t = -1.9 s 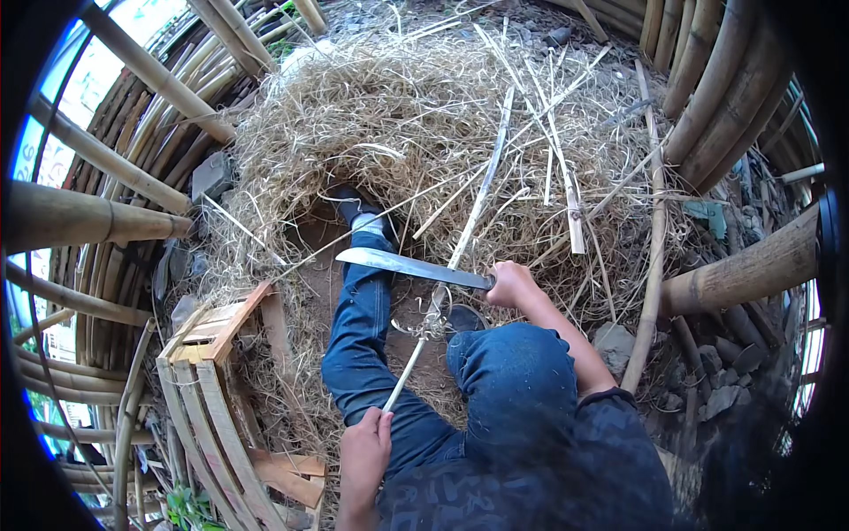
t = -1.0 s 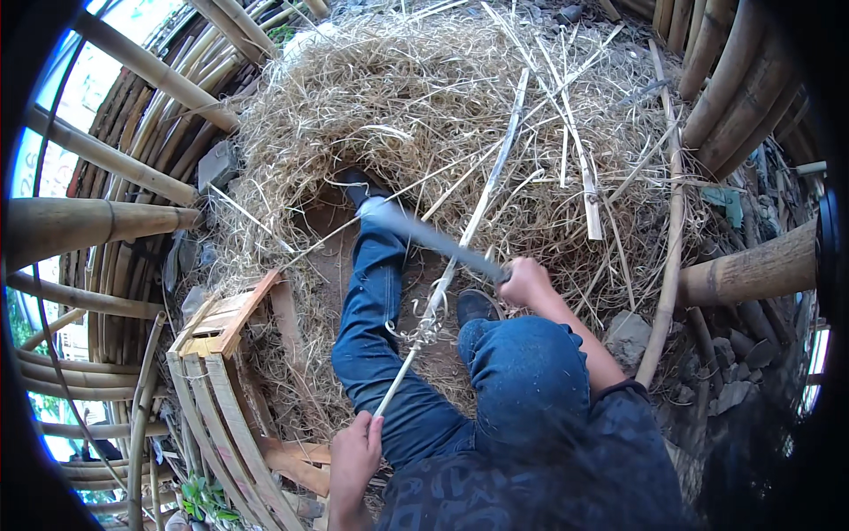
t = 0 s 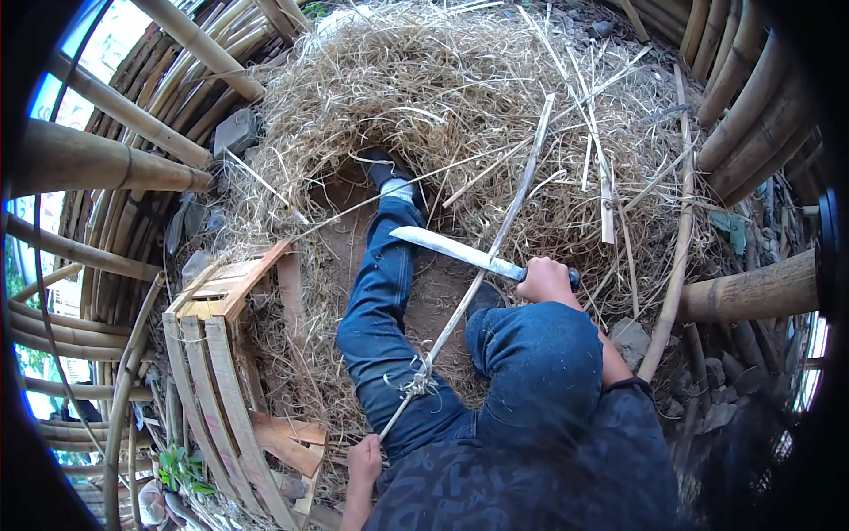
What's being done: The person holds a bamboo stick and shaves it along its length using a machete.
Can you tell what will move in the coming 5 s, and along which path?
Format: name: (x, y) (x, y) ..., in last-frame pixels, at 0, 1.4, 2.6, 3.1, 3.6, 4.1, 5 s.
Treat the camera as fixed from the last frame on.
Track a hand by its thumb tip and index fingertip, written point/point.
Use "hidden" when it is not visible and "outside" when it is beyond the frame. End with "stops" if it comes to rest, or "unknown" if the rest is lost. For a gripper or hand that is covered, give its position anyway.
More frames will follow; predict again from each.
machete: (478, 258) (488, 253) (476, 244) (480, 274) (479, 267) (507, 173) (559, 118)
thin bamboo stick: (483, 271) (488, 260) (470, 243) (481, 249) (483, 241) (489, 231) (497, 224)
right hand: (525, 286)/(534, 279) (536, 287)/(540, 280) (529, 280)/(536, 270) (534, 275)/(539, 265) (535, 278)/(543, 268) (549, 240)/(560, 235) (614, 170)/(626, 163)

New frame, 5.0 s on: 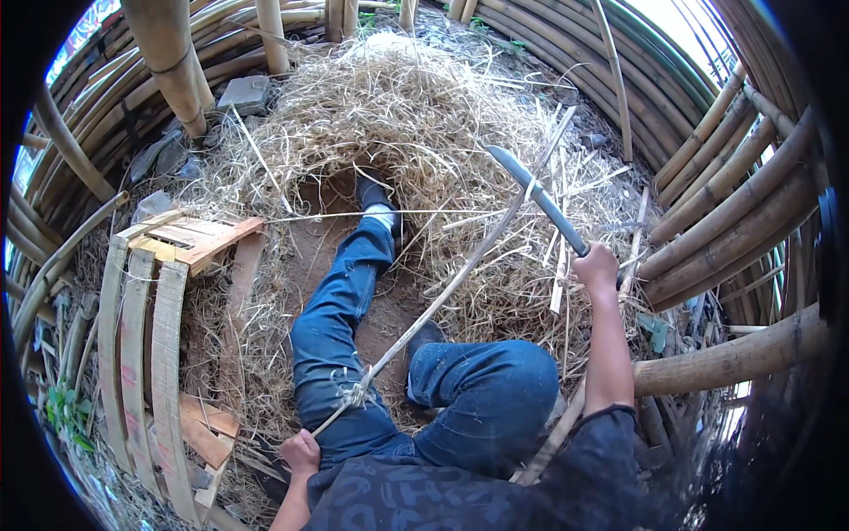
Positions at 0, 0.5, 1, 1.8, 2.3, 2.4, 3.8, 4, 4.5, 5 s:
machete: (547, 206) (530, 230) (560, 181) (561, 187) (519, 246) (508, 267) (494, 162) (435, 246) (428, 281) (435, 275)
thin bamboo stick: (462, 275) (450, 266) (465, 274) (470, 282) (458, 279) (460, 286) (475, 254) (454, 247) (428, 262) (431, 258)
right hand: (576, 257)/(586, 255) (576, 250)/(582, 250) (595, 229)/(603, 227) (593, 245)/(600, 244) (565, 274)/(571, 273) (570, 263)/(575, 264) (535, 233)/(541, 238) (499, 274)/(506, 267) (483, 297)/(488, 288) (491, 295)/(495, 285)

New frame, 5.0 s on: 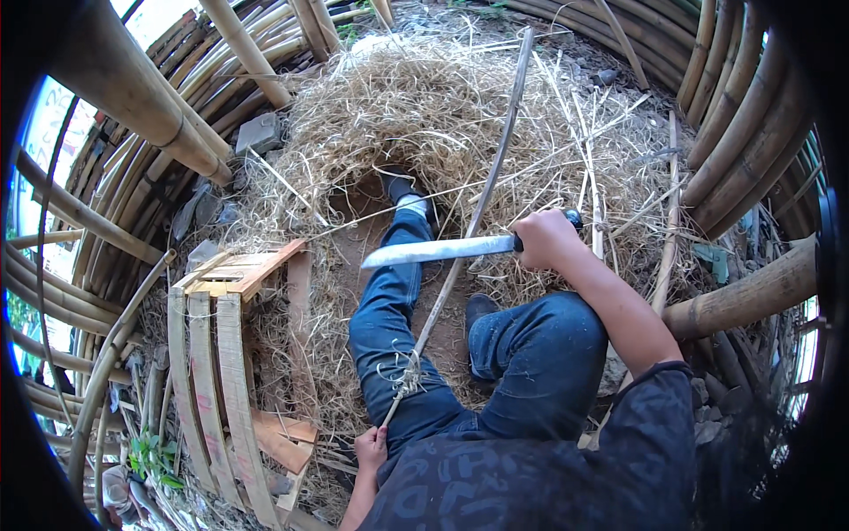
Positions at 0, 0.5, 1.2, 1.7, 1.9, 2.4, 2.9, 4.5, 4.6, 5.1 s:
machete: (467, 247) (493, 222) (480, 326) (464, 319) (460, 321) (474, 321) (455, 311) (578, 215) (582, 214) (511, 253)
thin bamboo stick: (470, 232) (560, 238) (571, 262) (545, 257) (541, 257) (548, 266) (515, 272) (427, 273) (426, 272) (449, 272)
left hand: (386, 426)/(381, 441) (412, 424)/(403, 441) (424, 456)/(415, 467) (440, 455)/(434, 474) (440, 454)/(434, 475) (446, 458)/(441, 473) (432, 464)/(423, 488) (395, 444)/(394, 469) (393, 444)/(392, 469) (392, 440)/(390, 464)
right hand: (527, 254)/(529, 243) (591, 267)/(601, 254) (558, 346)/(575, 333) (548, 335)/(563, 319) (550, 332)/(564, 314) (561, 329)/(575, 316) (559, 318)/(572, 306) (561, 336)/(583, 337) (561, 344)/(583, 343) (561, 366)/(565, 348)

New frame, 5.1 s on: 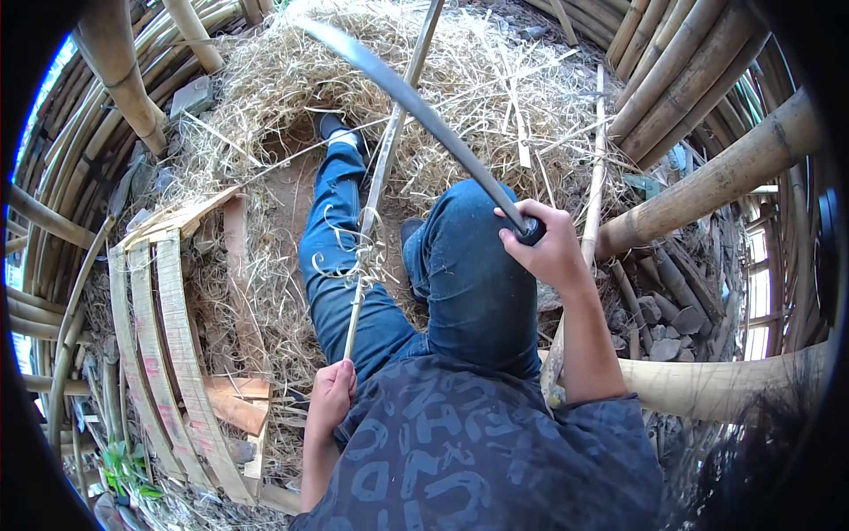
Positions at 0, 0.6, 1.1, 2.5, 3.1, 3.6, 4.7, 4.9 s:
machete: (438, 126) (493, 120) (437, 118) (400, 203) (407, 204) (409, 204) (415, 188) (418, 184)
thin bamboo stick: (381, 170) (370, 191) (374, 184) (467, 206) (461, 209) (464, 205) (463, 198) (461, 196)
left hand: (345, 358)/(347, 388) (345, 362)/(342, 386) (341, 360)/(342, 387) (383, 360)/(381, 375) (381, 359)/(377, 378) stops
right hand: (504, 232)/(504, 215) (511, 220)/(514, 213) (507, 197)/(517, 181) (479, 220)/(486, 210) (479, 219)/(488, 208) (483, 217)/(491, 207) (488, 201)/(496, 194) (489, 194)/(497, 187)

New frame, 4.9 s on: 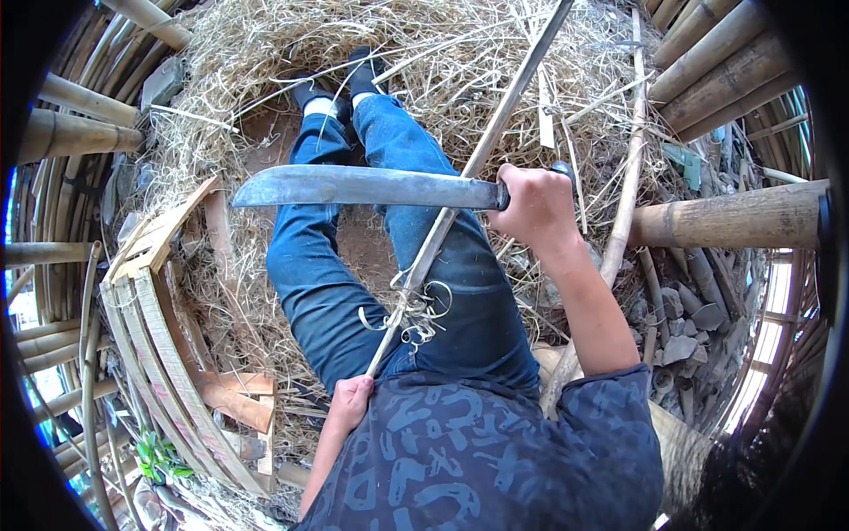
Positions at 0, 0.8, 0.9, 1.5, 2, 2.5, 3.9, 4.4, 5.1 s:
machete: (401, 187) (414, 179) (433, 146) (451, 175) (549, 24) (416, 116) (383, 202) (408, 152) (414, 131)
thin bamboo stick: (466, 179) (488, 145) (495, 137) (507, 127) (512, 124) (500, 124) (482, 154) (477, 149) (475, 135)
left hand: (369, 376)/(366, 395) (363, 376)/(365, 393) (364, 377)/(366, 392) (369, 365)/(370, 380) (368, 359)/(371, 373) (365, 359)/(369, 374) (382, 369)/(379, 373) stops
right hand: (497, 200)/(509, 191) (507, 173)/(517, 172) (530, 152)/(538, 152) (535, 152)/(544, 144) (582, 97)/(586, 99) (481, 192)/(488, 175) (475, 231)/(488, 219) (493, 188)/(508, 183) (482, 199)/(493, 195)

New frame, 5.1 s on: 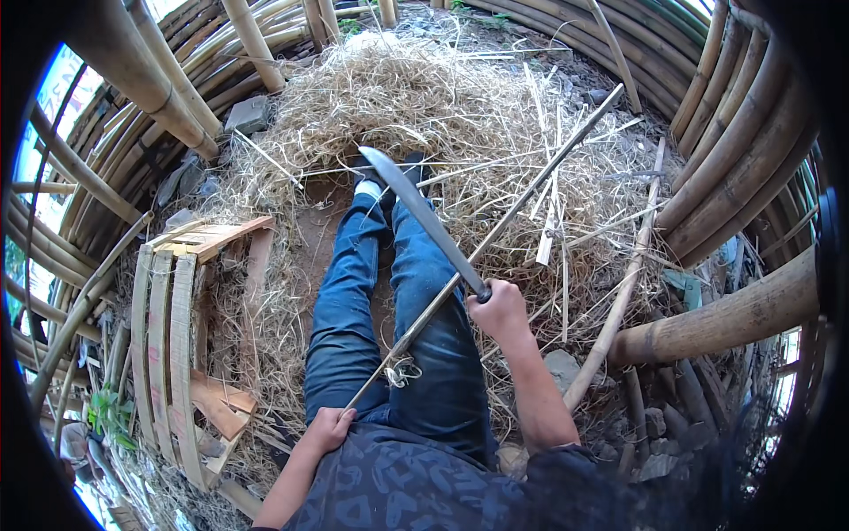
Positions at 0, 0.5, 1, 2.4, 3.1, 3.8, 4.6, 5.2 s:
machete: (435, 231) (402, 268) (398, 287) (411, 265) (392, 281) (398, 293) (397, 269) (406, 277)
thin bamboo stick: (484, 246) (488, 247) (489, 242) (468, 275) (470, 289) (383, 355) (420, 334) (465, 299)
left hand: (354, 411)/(350, 420) (354, 410)/(347, 421) (358, 409)/(351, 418) (344, 420)/(330, 419) (320, 415)/(309, 405) outside (309, 407)/(303, 405) (356, 407)/(356, 428)
right hand: (475, 295)/(486, 294) (459, 320)/(472, 315) (469, 312)/(475, 306) (463, 312)/(478, 305) (460, 320)/(456, 290) (458, 314)/(460, 313) (454, 317)/(467, 290) (461, 317)/(481, 289)

